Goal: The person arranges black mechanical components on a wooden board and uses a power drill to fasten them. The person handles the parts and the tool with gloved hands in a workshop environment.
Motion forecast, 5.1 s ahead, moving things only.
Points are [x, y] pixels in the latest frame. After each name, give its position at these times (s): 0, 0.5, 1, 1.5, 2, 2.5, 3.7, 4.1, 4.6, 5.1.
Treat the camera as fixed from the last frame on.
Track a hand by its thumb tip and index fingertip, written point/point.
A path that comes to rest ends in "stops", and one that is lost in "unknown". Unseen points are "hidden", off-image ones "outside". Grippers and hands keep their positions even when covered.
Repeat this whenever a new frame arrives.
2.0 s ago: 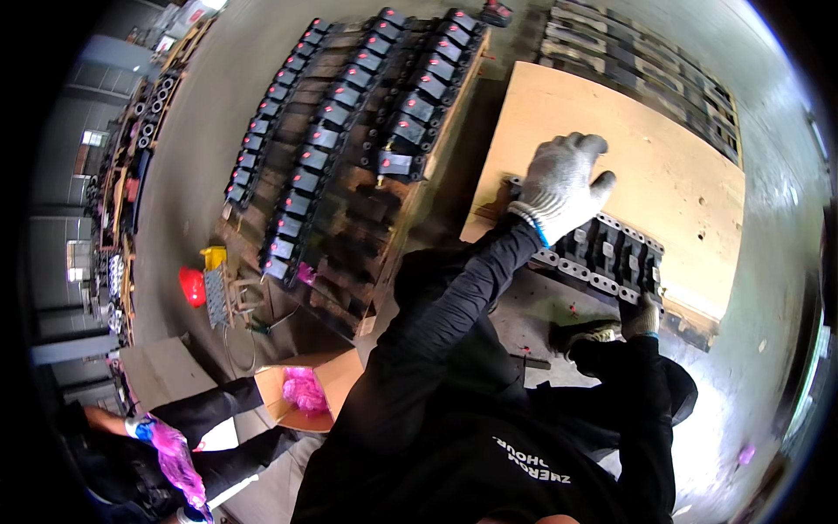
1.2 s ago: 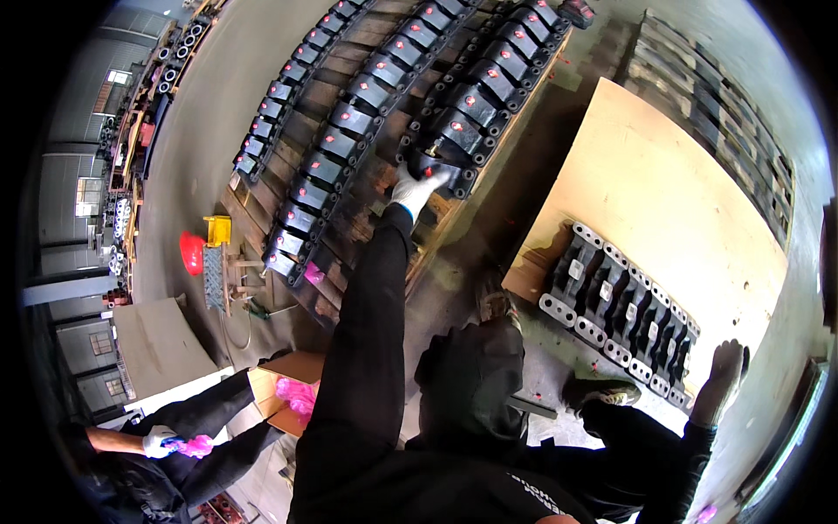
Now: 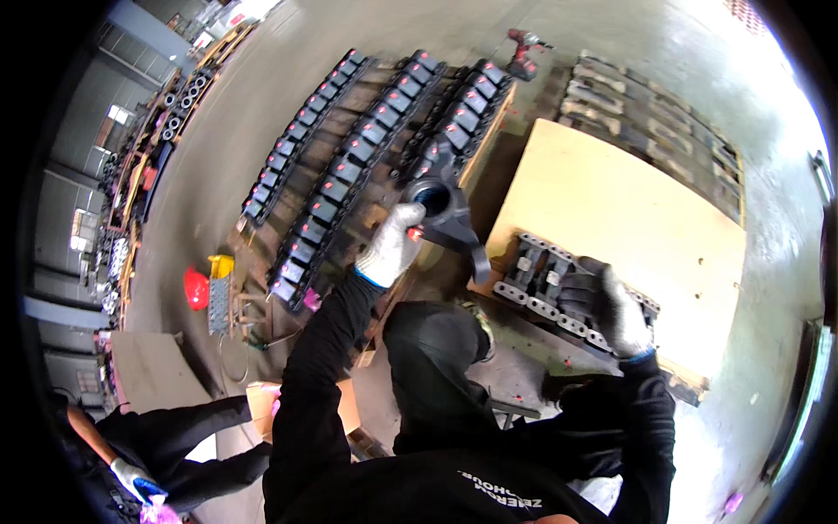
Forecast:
black metal bracket: [443, 210] [641, 298] [681, 342] [660, 342] [663, 345] [668, 345] hidden hidden hidden [668, 343]
black metal bracket: [433, 179] [433, 179] [433, 179] [433, 179] [433, 179] [433, 179] [433, 179] [431, 186] [433, 191] [443, 228]
left hand: [411, 220]/[417, 211] [609, 275]/[596, 221] [568, 209]/[571, 198] [588, 210]/[594, 203] [592, 214]/[598, 208] [610, 218]/[611, 204] [422, 190]/[409, 197] [422, 165]/[396, 169] [431, 179]/[404, 178] [435, 215]/[425, 206]
right hand: [613, 268]/[581, 262] [645, 339]/[637, 312] [668, 363]/[684, 354] [650, 359]/[657, 354] [652, 370]/[650, 367] [645, 377]/[651, 374] [675, 296]/[692, 294] [644, 277]/[651, 266] [637, 270]/[644, 259] [613, 274]/[616, 262]

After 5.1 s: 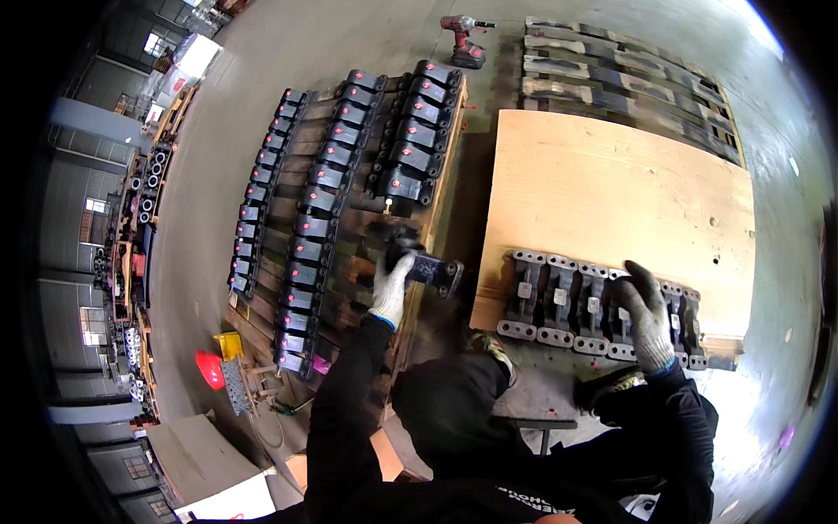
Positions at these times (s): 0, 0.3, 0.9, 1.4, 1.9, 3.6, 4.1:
black metal bracket: [424, 267] [541, 250] [705, 307] [724, 323] [702, 326] stops
left hand: [411, 258]/[399, 246] [535, 253]/[520, 204] [618, 270]/[598, 236] [626, 256]/[615, 227] [636, 276]/[633, 246] [637, 236]/[622, 207] [652, 243]/[631, 213]
right hand: [625, 287]/[625, 266] [617, 288]/[576, 292] [699, 334]/[693, 313] [713, 341]/[730, 333] [705, 332]/[710, 326] [702, 336]/[701, 327] [710, 338]/[700, 328]

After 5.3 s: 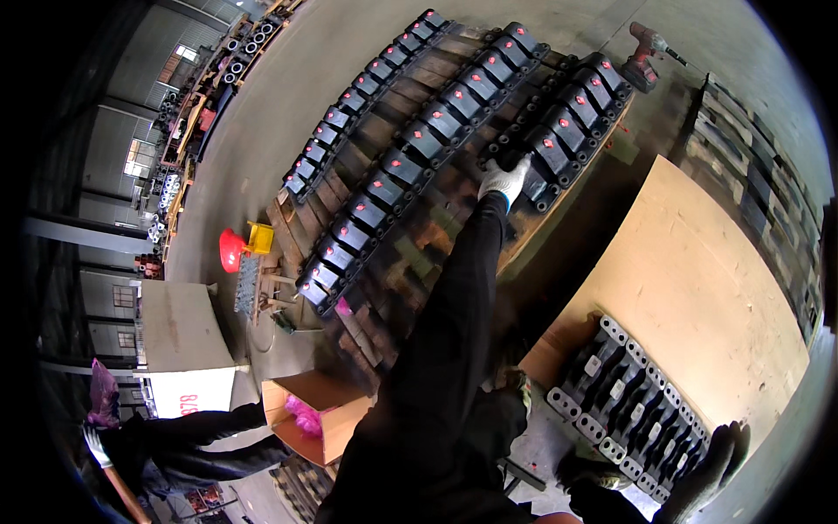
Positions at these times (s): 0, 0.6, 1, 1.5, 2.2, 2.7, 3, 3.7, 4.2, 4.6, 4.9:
black metal bracket: [529, 181] [513, 239] [670, 401] [705, 477] [712, 493] [706, 485] [707, 485] [707, 496] stops
left hand: [527, 159]/[492, 163] [503, 211]/[499, 221] [669, 397]/[678, 315] [679, 422]/[688, 356] [681, 428]/[697, 373] [684, 438]/[697, 386] [684, 440]/[701, 389] [688, 454]/[709, 400] [691, 455]/[711, 398] [695, 455]/[715, 404] [705, 462]/[729, 413]
right hand: [735, 439]/[741, 425] [730, 426]/[738, 407] [701, 419]/[655, 394] [698, 477]/[686, 462] [690, 502]/[713, 490] [687, 490]/[704, 477] [686, 491]/[705, 478] [684, 495]/[685, 485] [692, 491]/[686, 486] [690, 491]/[683, 484] [705, 517]/[706, 509]

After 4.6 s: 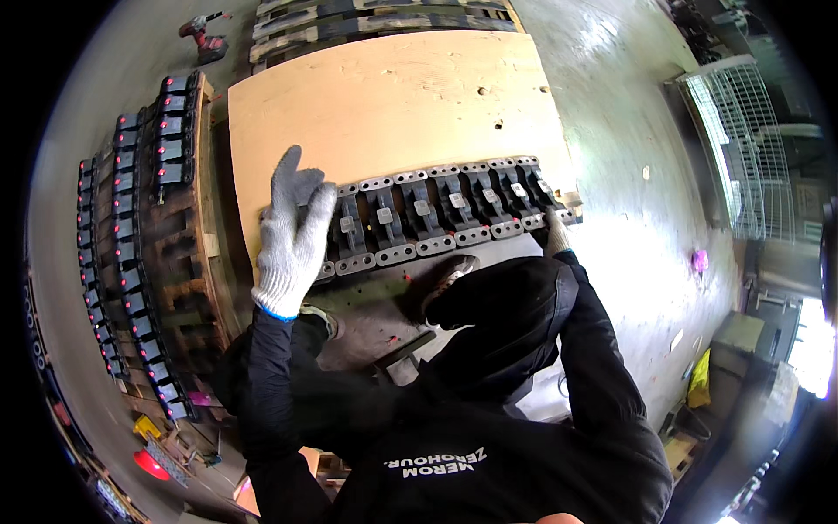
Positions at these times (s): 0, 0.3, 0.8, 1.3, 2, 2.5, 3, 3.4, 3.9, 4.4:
black metal bracket: [170, 173] [170, 173] [170, 173] [170, 173] [180, 178] [201, 219] [347, 190] [571, 176] [575, 181] [563, 184]
left hand: [324, 187]/[294, 151] [323, 178]/[291, 139] [293, 198]/[295, 184] [194, 209]/[181, 215] [154, 181]/[171, 200] [168, 234]/[194, 236] [286, 165]/[339, 170] [275, 189]/[308, 177] [262, 214]/[287, 197] [294, 208]/[317, 196]
right hand: [546, 207]/[536, 211] [600, 202]/[593, 198] [448, 138]/[442, 119] [417, 146]/[417, 138] [390, 142]/[391, 139] [373, 173]/[366, 174] [386, 250]/[350, 217] [561, 205]/[577, 180] [572, 203]/[583, 194] [567, 192]/[573, 184]

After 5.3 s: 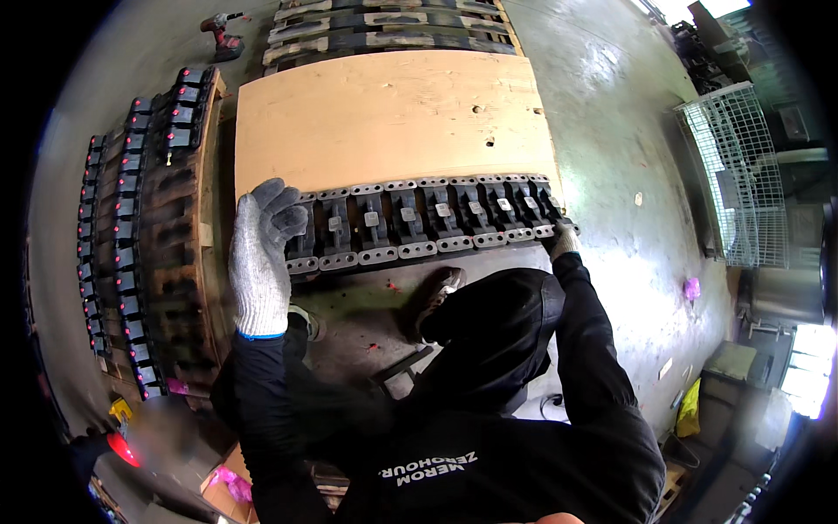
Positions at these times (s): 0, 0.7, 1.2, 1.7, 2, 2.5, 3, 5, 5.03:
black metal bracket: [549, 204] [522, 219] stops
black tool with hose: hidden hidden hidden hidden hidden [415, 488] [384, 495] hidden hidden
left hand: [245, 201]/[280, 187] [128, 402]/[124, 365] [386, 475]/[390, 468] [405, 466]/[415, 461] [413, 476]/[422, 471] [417, 488]/[421, 483] [373, 497]/[373, 496] [204, 457]/[188, 452] [205, 447]/[187, 440]
right hand: [550, 224]/[547, 224] [524, 309]/[531, 305] [497, 365]/[500, 359] [478, 329]/[479, 322] [476, 328]/[476, 321] [471, 320]/[471, 313] [472, 323]/[471, 317] [507, 341]/[502, 340] [504, 346]/[499, 345]

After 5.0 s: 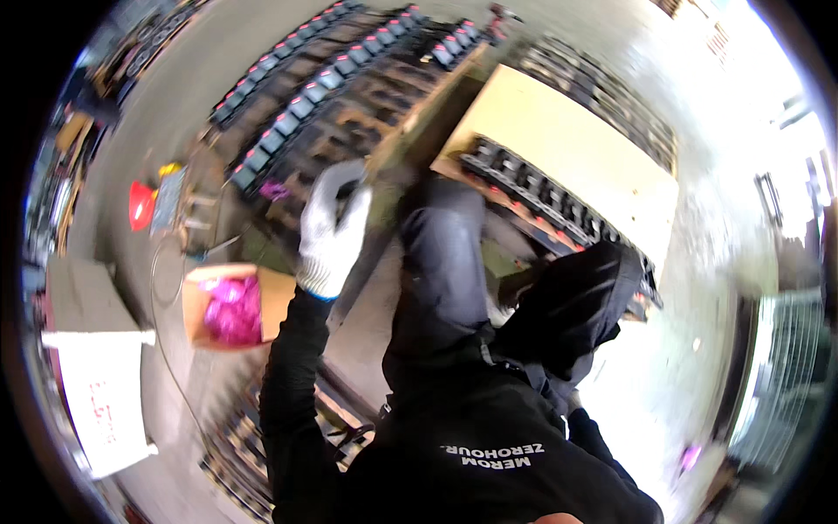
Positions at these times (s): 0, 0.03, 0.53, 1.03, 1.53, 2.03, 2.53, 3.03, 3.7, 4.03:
corded angle grinder: hidden hidden [557, 482] [557, 482] [557, 482] [557, 482] [562, 487] [565, 510] [590, 460] [596, 464]
left hand: [363, 190]/[357, 171] [398, 176]/[396, 155] [551, 131]/[551, 123] [608, 171]/[610, 164] [573, 170]/[571, 156] [576, 207]/[569, 198] [631, 245]/[631, 236] [672, 268]/[671, 261] [657, 373]/[662, 368] [653, 373]/[658, 372]
right hand: [558, 384]/[554, 381] [553, 387]/[548, 384] [515, 416]/[510, 413] [471, 436]/[466, 438] [508, 453]/[507, 458] [522, 448]/[520, 463] [523, 437]/[526, 447] [529, 516]/[529, 518] [608, 464]/[606, 462] [603, 471]/[609, 469]

